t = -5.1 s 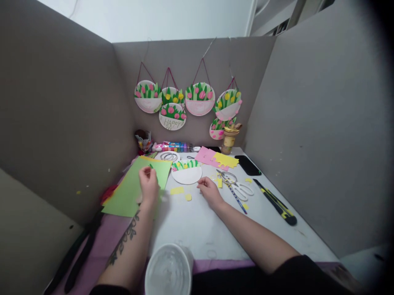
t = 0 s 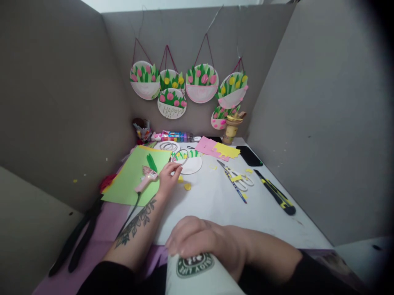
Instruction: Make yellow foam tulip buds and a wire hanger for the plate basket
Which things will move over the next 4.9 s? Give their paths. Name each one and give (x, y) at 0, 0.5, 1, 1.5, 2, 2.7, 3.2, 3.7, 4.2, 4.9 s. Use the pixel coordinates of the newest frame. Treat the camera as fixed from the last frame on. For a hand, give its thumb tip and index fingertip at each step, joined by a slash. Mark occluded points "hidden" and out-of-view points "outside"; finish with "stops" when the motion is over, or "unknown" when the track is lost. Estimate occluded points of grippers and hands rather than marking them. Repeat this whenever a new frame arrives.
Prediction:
white lidded paper cup with green logo: (198, 277) (199, 259) (202, 256) (200, 245) (200, 242) (186, 267) (174, 259) (174, 252) stops
thin white tape ring: (180, 157) (181, 158) (182, 157) (181, 158) (182, 159) (182, 159) (189, 163) (194, 165) (196, 171) (197, 167)
left hand: (181, 168)/(182, 167) (181, 168)/(183, 167) (182, 169)/(183, 168) (182, 169)/(183, 168) (182, 169)/(183, 168) (182, 169)/(183, 169) (188, 171)/(190, 171) (188, 171)/(189, 169) (193, 176)/(193, 170) (180, 168)/(181, 165)
right hand: outside/(178, 260) (193, 289)/(187, 229) (189, 273)/(185, 225) (191, 268)/(192, 219) (189, 266)/(189, 218) (201, 288)/(166, 253) (200, 257)/(167, 237) (201, 174)/(198, 167) (204, 169)/(201, 168) (207, 170)/(206, 170)

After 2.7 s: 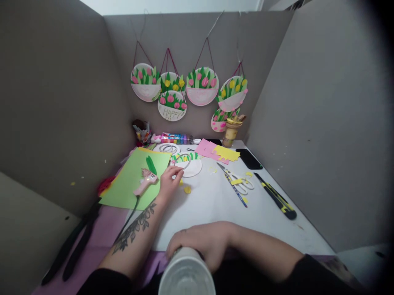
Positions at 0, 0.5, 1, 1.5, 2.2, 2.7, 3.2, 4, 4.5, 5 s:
white lidded paper cup with green logo: (187, 275) (174, 266) (174, 259) stops
thin white tape ring: (182, 161) (189, 165) (194, 167) (197, 174) (197, 170) (194, 171) (197, 176) (198, 171) (198, 178) (197, 173)
left hand: (182, 171)/(183, 171) (188, 173)/(189, 174) (188, 174)/(189, 171) (193, 178)/(193, 172) (180, 171)/(181, 168) (188, 176)/(189, 176) (194, 181)/(195, 181) (193, 181)/(193, 181) (196, 184)/(196, 183) (195, 181)/(196, 182)
right hand: outside/(165, 259) (200, 263)/(167, 243) (201, 177)/(198, 169) (204, 172)/(202, 171) (207, 172)/(206, 172) (203, 176)/(204, 166) (203, 176)/(200, 176) (211, 169)/(210, 172) (204, 176)/(200, 175) (203, 176)/(201, 174)

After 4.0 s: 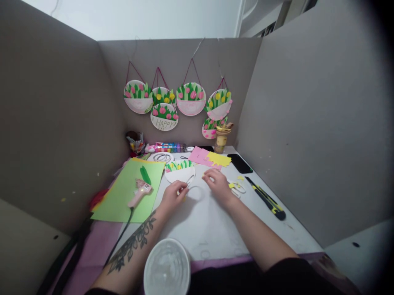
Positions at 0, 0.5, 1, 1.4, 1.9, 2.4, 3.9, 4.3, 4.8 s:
thin white tape ring: (191, 179) (191, 186) (190, 181) (189, 180) (188, 181) (187, 181) hidden (213, 191) (213, 191)
left hand: (187, 190)/(188, 190) (190, 192)/(190, 191) (189, 190)/(191, 191) (189, 190)/(191, 191) (188, 190)/(190, 192) (187, 189)/(188, 191) (179, 199)/(181, 197) (180, 199)/(180, 199) (177, 193)/(177, 195)
right hand: (204, 177)/(203, 179) (197, 183)/(193, 183) (196, 184)/(194, 182) (196, 185)/(194, 186) (196, 185)/(195, 187) (195, 186)/(191, 186) (208, 183)/(200, 175) (192, 200)/(183, 195) (189, 193)/(186, 187)

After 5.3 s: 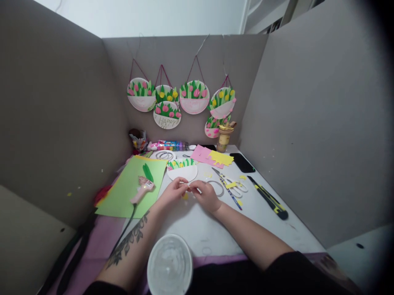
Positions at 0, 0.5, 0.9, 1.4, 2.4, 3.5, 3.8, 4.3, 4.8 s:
left hand: (188, 185)/(187, 183) (188, 186)/(189, 184) (188, 187)/(190, 186) (186, 187)/(188, 186) (185, 188)/(186, 183) (186, 188)/(188, 191) (186, 189)/(189, 192) (183, 185)/(184, 187) (185, 186)/(185, 189)
right hand: (194, 189)/(190, 189) (191, 186)/(191, 187) (191, 186)/(191, 187) (192, 186)/(189, 187) (194, 185)/(190, 184) (192, 187)/(190, 188) (192, 187)/(191, 189) (204, 179)/(202, 182) (192, 187)/(189, 187)

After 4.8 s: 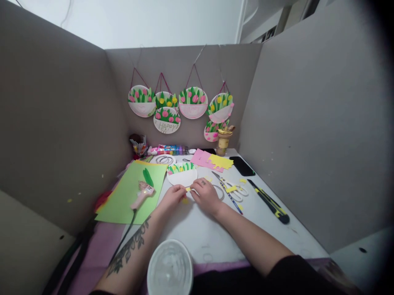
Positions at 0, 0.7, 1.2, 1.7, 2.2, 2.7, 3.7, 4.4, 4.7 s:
small yellow tulip bud cutout: (188, 189) (186, 193) (181, 198) (183, 201) stops
left hand: (185, 191)/(185, 194) (184, 192)/(184, 195) (179, 193)/(177, 196) (182, 198)/(181, 201) (181, 198)/(181, 201) (180, 197)/(180, 201) (183, 201)/(183, 199) (180, 196)/(180, 193) (181, 197)/(180, 195)
right hand: (192, 191)/(190, 191) (190, 194)/(191, 196) (193, 200)/(188, 201) (193, 202)/(188, 204) (193, 206)/(188, 212) (192, 207)/(189, 211) (191, 207)/(189, 211) (193, 202)/(187, 199) (194, 201)/(189, 198)

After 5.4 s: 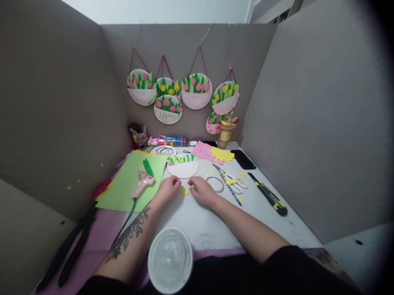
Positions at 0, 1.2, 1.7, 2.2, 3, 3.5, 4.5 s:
thin white tape ring: (215, 184) (193, 176) (195, 185) (197, 183) (194, 184) (194, 178) (192, 176)
left hand: (179, 182)/(179, 186) (183, 177)/(184, 179) (191, 184)/(193, 183) (186, 179)/(190, 179) (190, 183)/(193, 180) (186, 182)/(186, 182) (191, 183)/(191, 186)
right hand: (192, 187)/(190, 185) (204, 175)/(200, 175) (199, 181)/(194, 180) (202, 179)/(198, 178) (200, 181)/(195, 181) (202, 179)/(199, 174) (199, 180)/(196, 178)

